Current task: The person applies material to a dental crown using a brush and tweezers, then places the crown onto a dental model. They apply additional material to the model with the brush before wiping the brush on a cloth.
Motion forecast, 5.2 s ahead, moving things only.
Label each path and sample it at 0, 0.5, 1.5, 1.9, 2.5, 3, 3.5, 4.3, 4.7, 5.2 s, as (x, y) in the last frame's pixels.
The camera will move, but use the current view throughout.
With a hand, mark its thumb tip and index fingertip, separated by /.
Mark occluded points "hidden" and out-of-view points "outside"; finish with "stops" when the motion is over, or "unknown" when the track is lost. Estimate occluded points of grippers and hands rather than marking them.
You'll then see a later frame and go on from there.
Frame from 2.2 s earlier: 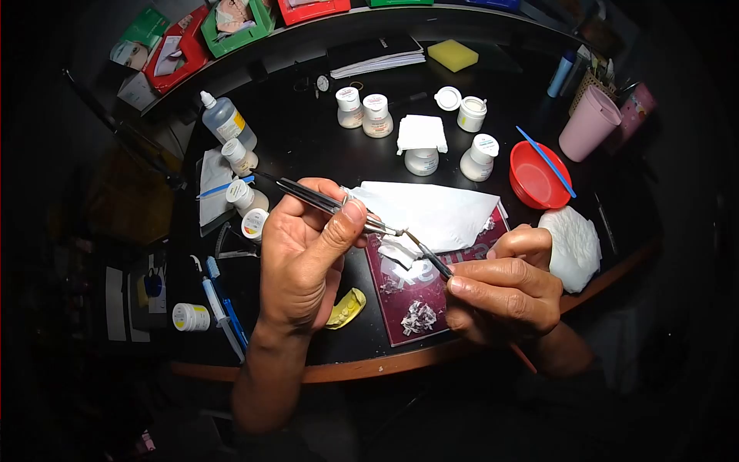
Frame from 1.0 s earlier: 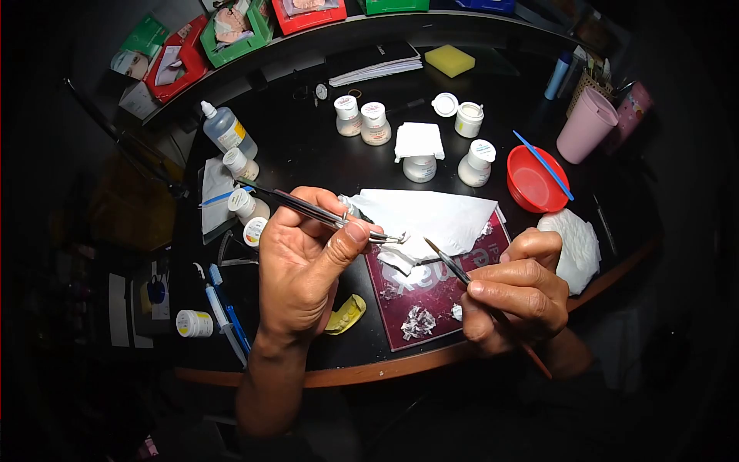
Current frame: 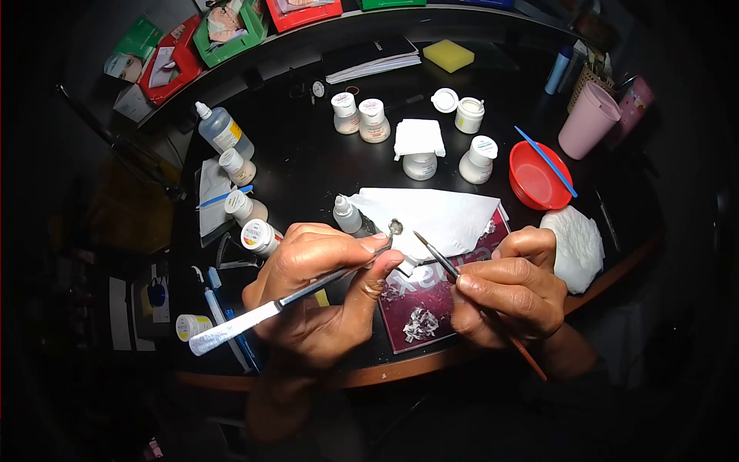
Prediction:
fine brush with wooden handle: (480, 301) (479, 305) (478, 301) (475, 299) (475, 297) (507, 285) (580, 199) (613, 278) (612, 296) (366, 327)
metal tweezers: (300, 296) (342, 355) (342, 356) (342, 357) (346, 356) (348, 345) (310, 234) (291, 254) (294, 253) (303, 234)
small dental crown: (395, 226) (399, 228) (401, 230) (401, 231) (402, 231) (406, 226) (413, 223) (387, 248) (391, 249) (401, 224)
left hand: (393, 259)/(361, 248) (419, 278)/(400, 263) (423, 278)/(394, 272) (425, 279)/(397, 272) (428, 278)/(397, 275) (415, 270)/(401, 260) (363, 243)/(334, 222) (323, 282)/(297, 244) (330, 274)/(300, 242) (346, 244)/(325, 217)
right hand: (457, 289)/(459, 279) (446, 305)/(461, 286) (451, 292)/(462, 281) (448, 292)/(456, 279) (449, 292)/(459, 277) (483, 276)/(492, 263) (557, 186)/(559, 186) (596, 261)/(604, 260) (597, 288)/(604, 276) (388, 348)/(380, 346)

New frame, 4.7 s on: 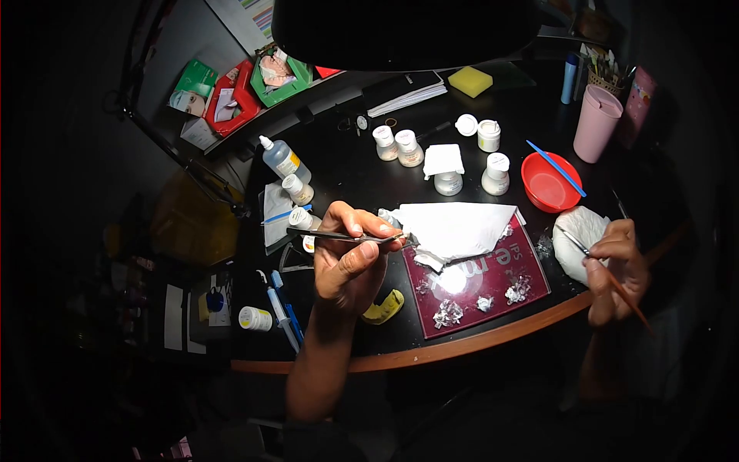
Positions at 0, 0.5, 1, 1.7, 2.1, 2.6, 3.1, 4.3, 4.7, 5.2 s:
fine brush with wooden handle: (607, 275) (389, 287) (522, 219) (500, 261) (501, 257) (506, 240) (491, 251) (490, 268) (482, 275) (474, 281)
metal tweezers: (344, 237) (350, 228) (346, 229) (382, 284) (382, 286) (331, 245) (333, 211) (410, 293) (419, 296) (426, 298)
small dental crown: (408, 234) (417, 220) (418, 216) (406, 215) (406, 215) (381, 205) (350, 201) (407, 218) (409, 226) (411, 229)
left hand: (367, 250)/(348, 231) (380, 235)/(365, 217) (394, 228)/(376, 217) (412, 240)/(401, 233) (413, 241)/(402, 233) (381, 219)/(364, 209) (354, 209)/(337, 206) (425, 253)/(413, 245) (432, 254)/(416, 248) (435, 254)/(420, 249)
right hand: (593, 269)/(596, 257) (406, 306)/(397, 297) (483, 219)/(481, 207) (465, 250)/(466, 239) (466, 249)/(466, 236) (472, 232)/(469, 213) (465, 245)/(462, 231) (455, 255)/(458, 246) (455, 256)/(453, 246) (451, 259)/(445, 249)

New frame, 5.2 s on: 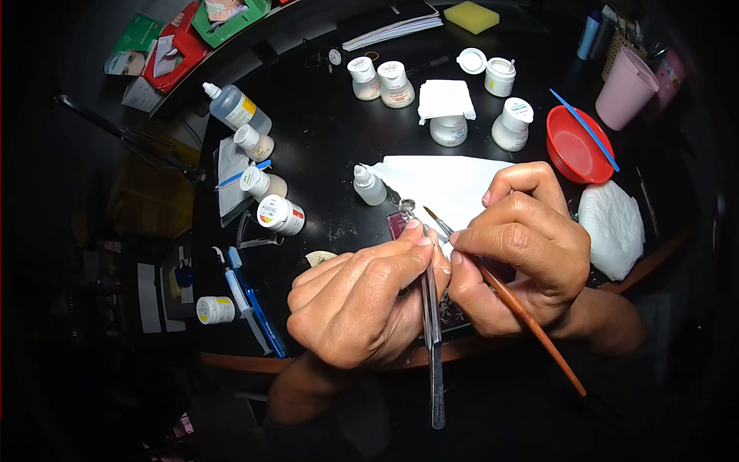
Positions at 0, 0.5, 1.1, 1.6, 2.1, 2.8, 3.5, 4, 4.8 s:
fine brush with wooden handle: (505, 295) (503, 294) (498, 294) (496, 293) (496, 293) (498, 294) (500, 296) (499, 296) (572, 231)
metal tweezers: (431, 318) (432, 318) (434, 316) (435, 315) (435, 315) (436, 317) (436, 316) (436, 318) (331, 274)
small dental crown: (408, 206) (409, 207) (408, 207) (408, 206) (408, 206) (408, 206) (409, 206) (409, 208) (435, 186)
left hand: (445, 246)/(422, 240) (445, 248)/(423, 241) (445, 247)/(423, 241) (444, 245)/(423, 241) (443, 244)/(424, 238) (442, 246)/(426, 238) (444, 247)/(427, 239) (443, 249)/(427, 241) (414, 237)/(387, 226)

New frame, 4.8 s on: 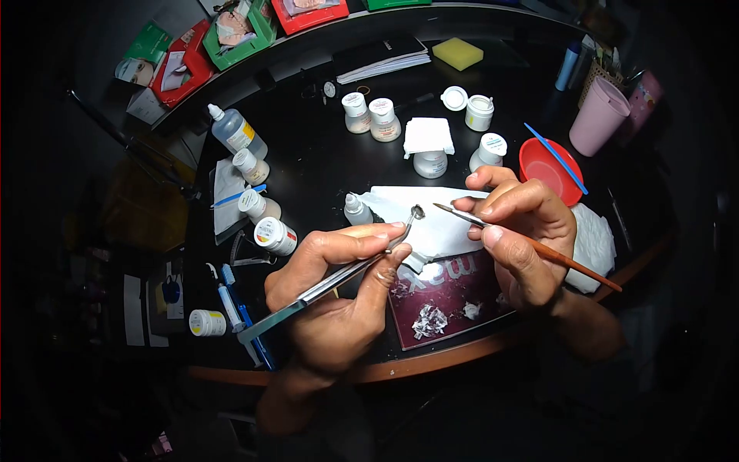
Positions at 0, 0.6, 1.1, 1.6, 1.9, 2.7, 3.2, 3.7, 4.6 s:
fine brush with wooden handle: (531, 245) (528, 253) (525, 253) (526, 254) (526, 253) (558, 240) (600, 180) (635, 259) (546, 180)
metal tweezers: (330, 283) (329, 285) (330, 284) (330, 284) (330, 284) (390, 332) (325, 270) (315, 255) (324, 231)
small dental crown: (417, 211) (423, 215) (423, 215) (423, 216) (423, 216) (440, 219) (414, 204) (400, 216) (420, 211)
right hand: (491, 236)/(488, 220) (488, 243)/(487, 233) (476, 242)/(484, 236) (475, 243)/(483, 235) (476, 242)/(483, 234) (503, 203)/(514, 189) (566, 158)/(572, 169) (610, 246)/(617, 247) (536, 166)/(534, 163)

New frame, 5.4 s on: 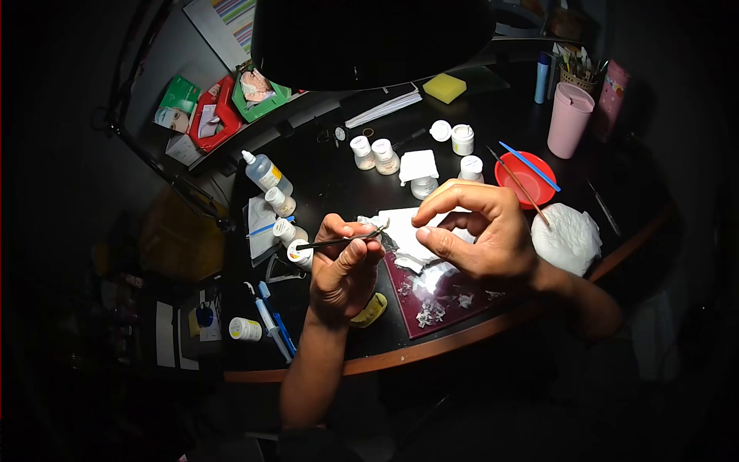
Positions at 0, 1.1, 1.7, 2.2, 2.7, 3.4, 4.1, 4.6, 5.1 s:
metal tweezers: (339, 240) (359, 246) (412, 231) (392, 231) (393, 235) (405, 234) (405, 238) (377, 243) (378, 245)
small dental crown: (385, 223) (402, 193) (437, 179) (405, 210) (409, 217) (425, 224) (427, 231) (428, 233) (430, 240)
left hand: (351, 247)/(340, 232) (374, 245)/(368, 229) (384, 308)/(415, 213) (380, 232)/(405, 240) (381, 236)/(402, 243) (395, 241)/(401, 227) (395, 247)/(402, 229) (393, 248)/(401, 229) (396, 253)/(400, 234)
right hand: (420, 234)/(419, 222) (398, 241)/(383, 239) (424, 214)/(418, 218) (428, 238)/(440, 239) (429, 221)/(427, 209) (436, 222)/(425, 221) (435, 232)/(427, 229) (433, 237)/(427, 228) (434, 245)/(428, 234)

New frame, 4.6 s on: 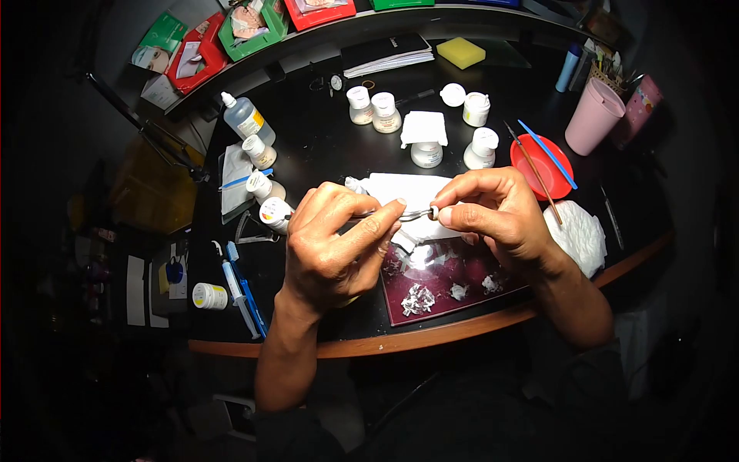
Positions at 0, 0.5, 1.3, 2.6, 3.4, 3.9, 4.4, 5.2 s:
metal tweezers: (369, 216) (370, 220) (375, 224) (402, 216) (392, 203) (465, 199) (450, 206) (453, 206)
small dental crown: (434, 213) (437, 223) (439, 224) (433, 212) (373, 164) (439, 211) stops
left hand: (388, 224)/(402, 204) (391, 231)/(401, 210) (392, 233)/(402, 213) (390, 221)/(399, 203) (392, 209)/(387, 202) (326, 186)/(319, 190) (328, 191)/(321, 192) (355, 206)/(353, 196)
right hand: (440, 219)/(433, 206) (442, 231)/(435, 215) (446, 233)/(438, 210) (448, 220)/(437, 200) (399, 242)/(395, 239) (481, 204)/(487, 196) (466, 207)/(485, 189) (466, 199)/(493, 192)

